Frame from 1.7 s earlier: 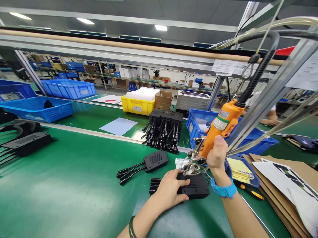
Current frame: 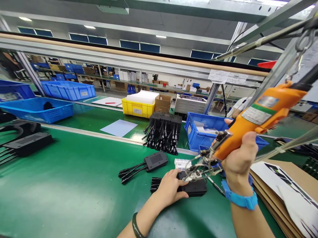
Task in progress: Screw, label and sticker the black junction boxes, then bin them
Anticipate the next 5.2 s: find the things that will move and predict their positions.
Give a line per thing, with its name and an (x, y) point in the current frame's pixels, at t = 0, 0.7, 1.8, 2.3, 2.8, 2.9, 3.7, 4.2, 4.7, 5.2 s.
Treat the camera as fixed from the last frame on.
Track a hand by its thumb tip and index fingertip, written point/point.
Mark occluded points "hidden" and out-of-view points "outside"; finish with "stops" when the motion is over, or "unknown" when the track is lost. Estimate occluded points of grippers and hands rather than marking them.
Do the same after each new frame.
orange electric screwdriver: (256, 119) (204, 127) (219, 138) (223, 145) (266, 132) (253, 135) (240, 150) (248, 123) (226, 134) (244, 128)
black junction box with cables: (192, 183) (192, 183) (192, 183) (192, 183) (157, 157) stops
right hand: (251, 134)/(224, 125) (203, 133)/(193, 133) (216, 145)/(202, 139) (218, 155)/(202, 153) (265, 142)/(240, 137) (254, 144)/(232, 140) (236, 159)/(220, 156) (247, 131)/(226, 126) (225, 140)/(212, 138) (236, 140)/(220, 137)

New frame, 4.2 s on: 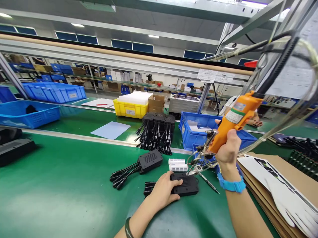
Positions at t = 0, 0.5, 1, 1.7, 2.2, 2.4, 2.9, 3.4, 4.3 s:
orange electric screwdriver: (235, 120) (216, 132) (231, 125) (205, 132) (226, 128) (234, 123) (215, 143) (241, 124) (191, 133)
right hand: (233, 128)/(215, 124) (214, 138)/(203, 137) (224, 137)/(210, 135) (203, 138)/(194, 137) (219, 139)/(206, 135) (229, 135)/(213, 135) (210, 152)/(199, 146) (230, 141)/(212, 130) (188, 140)/(181, 139)

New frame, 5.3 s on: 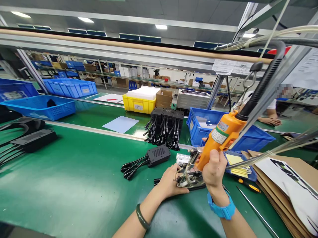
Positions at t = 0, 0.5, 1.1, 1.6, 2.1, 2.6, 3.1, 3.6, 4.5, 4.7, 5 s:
orange electric screwdriver: (220, 138) (253, 142) (239, 136) (240, 146) (263, 122) (227, 135) (251, 129) (219, 133) (247, 129) (231, 138) (225, 144)
black junction box with cables: (191, 180) (190, 177) (158, 151) stops
left hand: (190, 195)/(189, 175) (181, 184)/(184, 166) (179, 178)/(180, 164) (188, 197)/(190, 178) (183, 196)/(188, 180) (183, 197)/(188, 180) (186, 198)/(189, 179) (186, 197)/(190, 179) (187, 194)/(190, 178) (188, 194)/(188, 180) (188, 195)/(185, 180)
right hand: (208, 148)/(201, 142) (218, 149)/(219, 147) (219, 144)/(220, 139) (218, 153)/(219, 154) (250, 132)/(230, 128) (223, 140)/(214, 139) (243, 139)/(225, 133) (216, 138)/(206, 134) (243, 138)/(223, 135) (227, 145)/(213, 141) (221, 151)/(209, 146)

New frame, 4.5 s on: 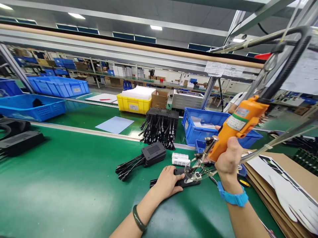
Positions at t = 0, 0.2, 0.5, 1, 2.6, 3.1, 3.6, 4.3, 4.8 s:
orange electric screwdriver: (236, 127) (222, 135) (217, 141) (250, 118) (217, 138) (219, 150) (247, 121) (209, 110) (209, 110)
black junction box with cables: (155, 155) (155, 155) (155, 155) (155, 155) (155, 155) (155, 155) (155, 155) (163, 171) (177, 195)
black junction box with cables: (154, 150) (154, 150) (154, 150) (154, 150) (154, 150) (154, 150) (154, 150) (162, 164) (177, 188)
black junction box with cables: (187, 178) (187, 178) (187, 178) (187, 178) (187, 178) (187, 178) (155, 150) (165, 161) (187, 194)
black junction box with cables: hidden hidden hidden hidden hidden hidden (155, 160) (163, 178) (179, 204)
black junction box with cables: hidden hidden hidden hidden hidden hidden (155, 164) (163, 185) (180, 214)
right hand: (232, 135)/(215, 133) (218, 142)/(206, 138) (213, 148)/(203, 144) (242, 133)/(221, 126) (214, 146)/(201, 141) (211, 160)/(201, 155) (240, 127)/(221, 120) (207, 172)/(205, 159) (206, 232)/(203, 203)

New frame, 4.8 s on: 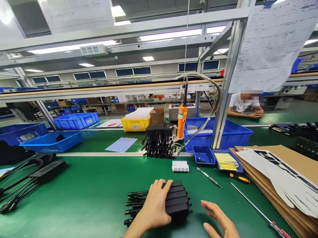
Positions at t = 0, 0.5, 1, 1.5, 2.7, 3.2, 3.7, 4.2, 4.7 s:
black junction box with cables: (176, 195) (186, 209) (185, 212) (186, 215) (185, 217) (179, 218) (180, 215) (188, 213) (182, 206)
black junction box with cables: (175, 189) (185, 202) (184, 205) (185, 208) (177, 222) (173, 219) (174, 217) (182, 216) (172, 200)
black junction box with cables: (173, 184) (184, 193) (183, 195) (184, 198) (168, 225) (166, 221) (168, 218) (174, 216) (161, 201)
black junction box with cables: (177, 202) (187, 218) (186, 219) (187, 221) (193, 214) (185, 218) (184, 214) (193, 210) (196, 206)
black junction box with cables: (178, 210) (188, 231) (187, 230) (189, 233) (200, 210) (192, 215) (191, 211) (200, 207) (213, 203)
left hand: (165, 216)/(173, 183) outside/(171, 188) (189, 234)/(174, 192) (187, 233)/(173, 187) (164, 219)/(191, 217) unknown
right hand: (204, 225)/(200, 200) outside/(199, 196) outside/(199, 199) outside/(200, 201) unknown

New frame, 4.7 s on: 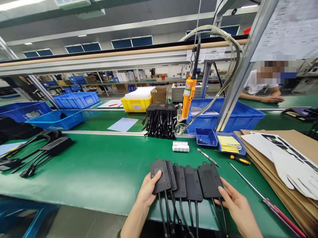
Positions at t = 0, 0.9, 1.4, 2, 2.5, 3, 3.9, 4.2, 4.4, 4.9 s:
black junction box with cables: (179, 181) (172, 183) (179, 184) stops
black junction box with cables: (170, 176) (152, 182) (160, 184) stops
black junction box with cables: (160, 176) (137, 178) (146, 184) (143, 185) stops
white curled label strip: (181, 147) (181, 147) (181, 147) (176, 148) (175, 158) (176, 162) (176, 157) (174, 158) stops
left hand: (165, 170)/(163, 170) (142, 197)/(142, 164) (156, 205)/(151, 171) (170, 156)/(173, 148) (173, 158)/(174, 161) (174, 167)/(174, 159) (171, 157)/(172, 153) (171, 155)/(171, 154) stops
right hand: (218, 184)/(215, 175) (186, 196)/(186, 176) (201, 201)/(196, 172) (177, 150)/(174, 146) (176, 159)/(175, 158) (176, 156)/(176, 157) (182, 151)/(181, 147) (181, 154)/(180, 149) (182, 153)/(179, 145) (181, 154)/(178, 148)

